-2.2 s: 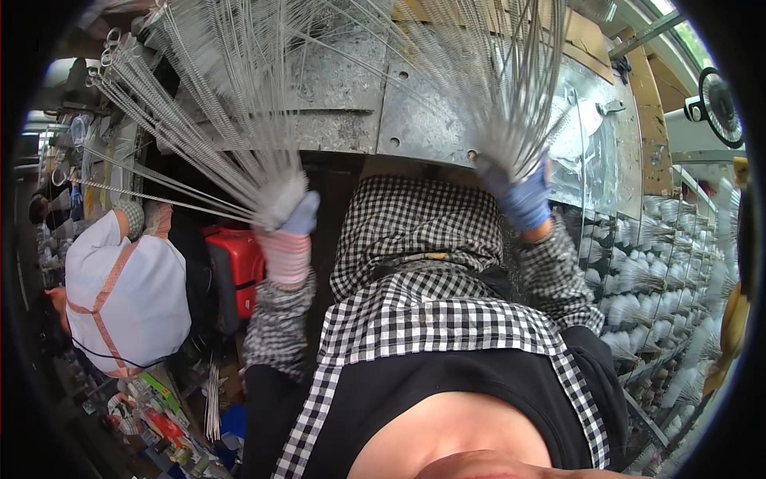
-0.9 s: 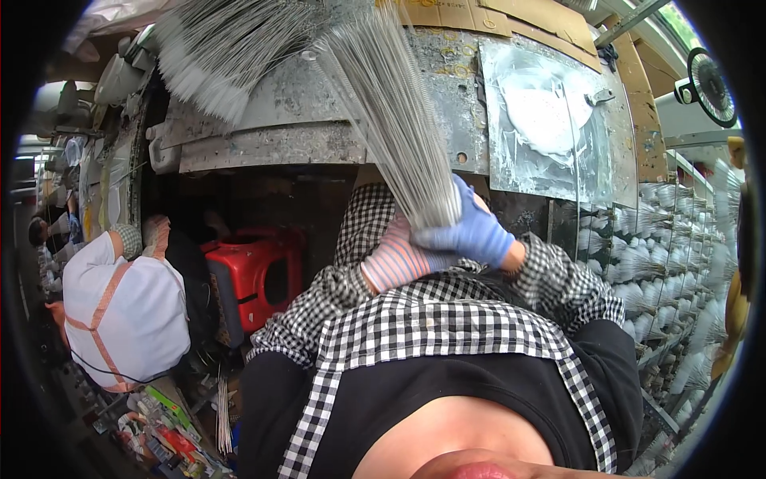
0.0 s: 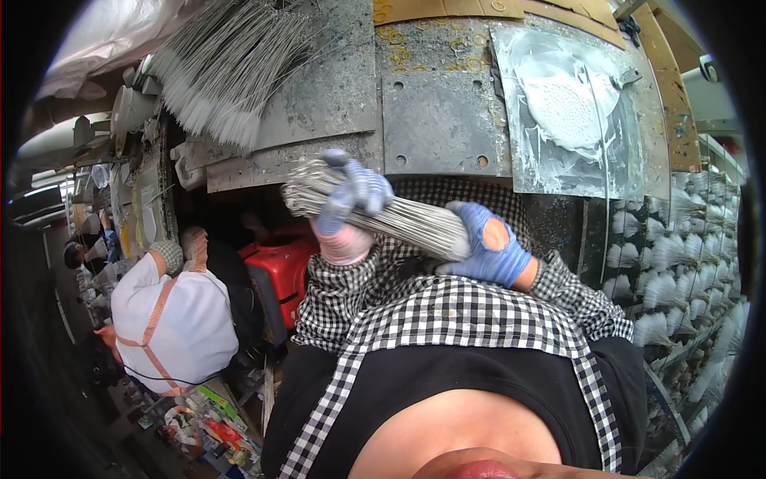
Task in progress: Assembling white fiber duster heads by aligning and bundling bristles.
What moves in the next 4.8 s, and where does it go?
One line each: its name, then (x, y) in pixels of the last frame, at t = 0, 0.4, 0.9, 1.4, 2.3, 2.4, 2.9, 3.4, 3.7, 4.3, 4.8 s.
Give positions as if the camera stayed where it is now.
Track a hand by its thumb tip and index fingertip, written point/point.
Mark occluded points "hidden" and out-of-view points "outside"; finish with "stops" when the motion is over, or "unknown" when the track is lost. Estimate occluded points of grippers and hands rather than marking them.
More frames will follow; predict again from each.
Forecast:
bundle of white-bristled wire brushes: (381, 212) (328, 234) (329, 239) (347, 251) (434, 56) (431, 50) (466, 130) (466, 120) (396, 37) (448, 103) (474, 120)
left hand: (347, 189)/(335, 148) (235, 208)/(239, 208) (257, 229)/(258, 233) (257, 225)/(258, 224) (480, 77)/(458, 32) (482, 75)/(456, 23) (474, 55)/(461, 5) (485, 57)/(465, 11) (439, 30)/outside (444, 163)/(454, 122) (452, 199)/(451, 120)
right hand: (442, 270)/(449, 205) (450, 215)/(446, 197) (424, 219)/(419, 208) (416, 225)/(408, 214) (492, 55)/(490, 36) (484, 8)/outside (325, 144)/(284, 56) (285, 135)/(255, 42) (424, 137)/outside (429, 172)/(445, 98) (440, 184)/(427, 145)

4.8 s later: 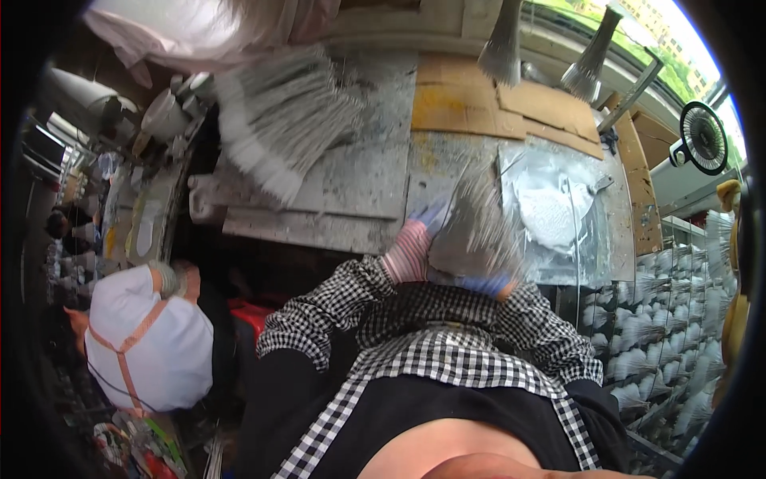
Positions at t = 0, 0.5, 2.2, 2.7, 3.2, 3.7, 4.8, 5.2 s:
bundle of white-bristled wire brushes: (476, 222) (456, 205) (412, 283) (426, 258) (463, 159) (487, 180) (476, 190) (462, 167)
left hand: (449, 287)/(457, 220) (444, 313)/(453, 290) (397, 245)/(411, 215) (494, 232)/(495, 167) (508, 161)/(497, 150) (515, 174)/(510, 158) (493, 104)/(492, 83) (505, 147)/(491, 128)
right hand: (441, 273)/(436, 238) (440, 322)/(443, 284) (439, 356)/(445, 308) (459, 301)/(492, 223) (440, 242)/(469, 193) (422, 142)/(415, 78) (460, 234)/(452, 211) (428, 220)/(459, 179)

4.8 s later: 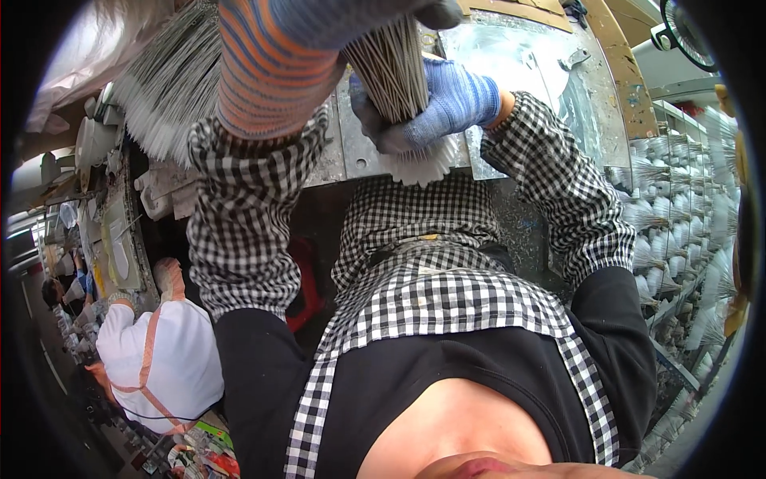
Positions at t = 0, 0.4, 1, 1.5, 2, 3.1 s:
bundle of white-bristled wire brushes: (395, 84) (383, 60) (392, 62) hidden hidden (522, 79)
left hand: outside (423, 19)/outside (435, 32)/(416, 13) (441, 65)/(443, 34) (435, 39)/(449, 13) (563, 66)/(600, 54)
right hand: (392, 144)/(377, 116) (367, 130)/(393, 75) (368, 123)/(390, 67) (367, 107)/(373, 85) (368, 109)/(375, 81) (491, 70)/(500, 64)

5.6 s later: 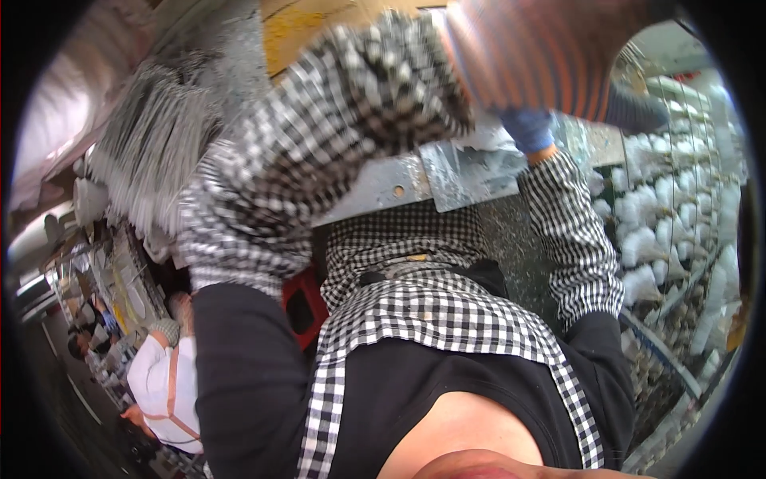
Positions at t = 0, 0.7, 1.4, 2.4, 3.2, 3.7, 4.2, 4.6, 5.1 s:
bundle of white-bristled wire brushes: hidden (273, 141) (245, 85) (310, 155) (330, 184) (349, 134) (315, 126) (301, 143) (255, 159)
yellow rubber band: hidden hidden (285, 51) (302, 66) hidden hidden hidden hidden hidden
right hand: (491, 101)/(500, 80) (357, 34)/(355, 30) (305, 26)/(286, 44) (336, 110)/(288, 60) (264, 236)/(196, 223) (295, 261)/(247, 108) (550, 134)/(545, 98) (455, 154)/(442, 140) (450, 165)/(436, 152)

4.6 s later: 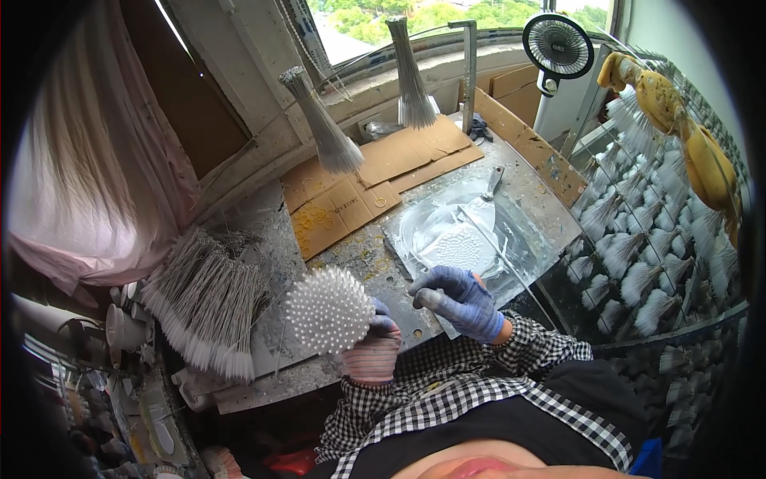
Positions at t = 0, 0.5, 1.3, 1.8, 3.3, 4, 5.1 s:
bundle of white-bristled wire brushes: (332, 311) (302, 322) (279, 322) (296, 316) (320, 275) (317, 265) hidden
left hand: (337, 313)/(348, 304) (314, 321)/(322, 310) (272, 341)/(281, 319) (257, 343)/(269, 312) (335, 286)/(325, 258) (346, 283)/(315, 237) (453, 223)/(456, 200)
right hand: (424, 297)/(415, 292) (424, 305)/(414, 301) (420, 317)/(411, 315) (414, 310)/(406, 307) (385, 295)/(376, 294) (384, 299)/(377, 281) (440, 248)/(439, 237)

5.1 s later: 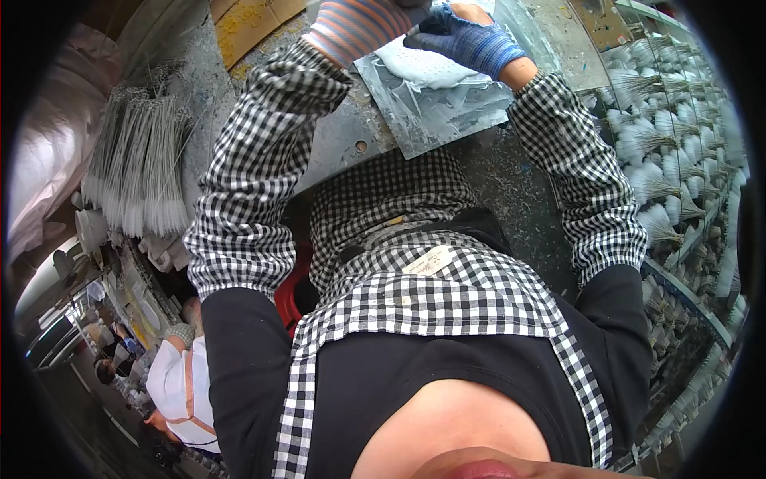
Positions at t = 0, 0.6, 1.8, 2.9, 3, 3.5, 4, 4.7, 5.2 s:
bundle of white-bristled wire brushes: hidden (488, 26) (323, 3) (210, 132) (215, 138) (231, 128) (228, 123) (213, 94) (203, 92)
yellow rubber band: hidden (524, 24) hidden (153, 169) (138, 157) (157, 97) (150, 88) (141, 51) (124, 61)
left hand: outside (447, 20)/outside (361, 10)/outside (158, 156)/(188, 113) (169, 142)/(205, 107) (216, 118)/(238, 101) (232, 134)/(242, 108) (254, 121)/(234, 65) (238, 115)/(222, 56)
right hand: (413, 34)/(414, 21) (418, 49)/(425, 29) (430, 38)/(430, 16) (353, 153)/(352, 140) (313, 102)/(310, 87) (245, 145)/(244, 105) (279, 120)/(262, 121) (297, 119)/(294, 110) (290, 108)/(289, 95)

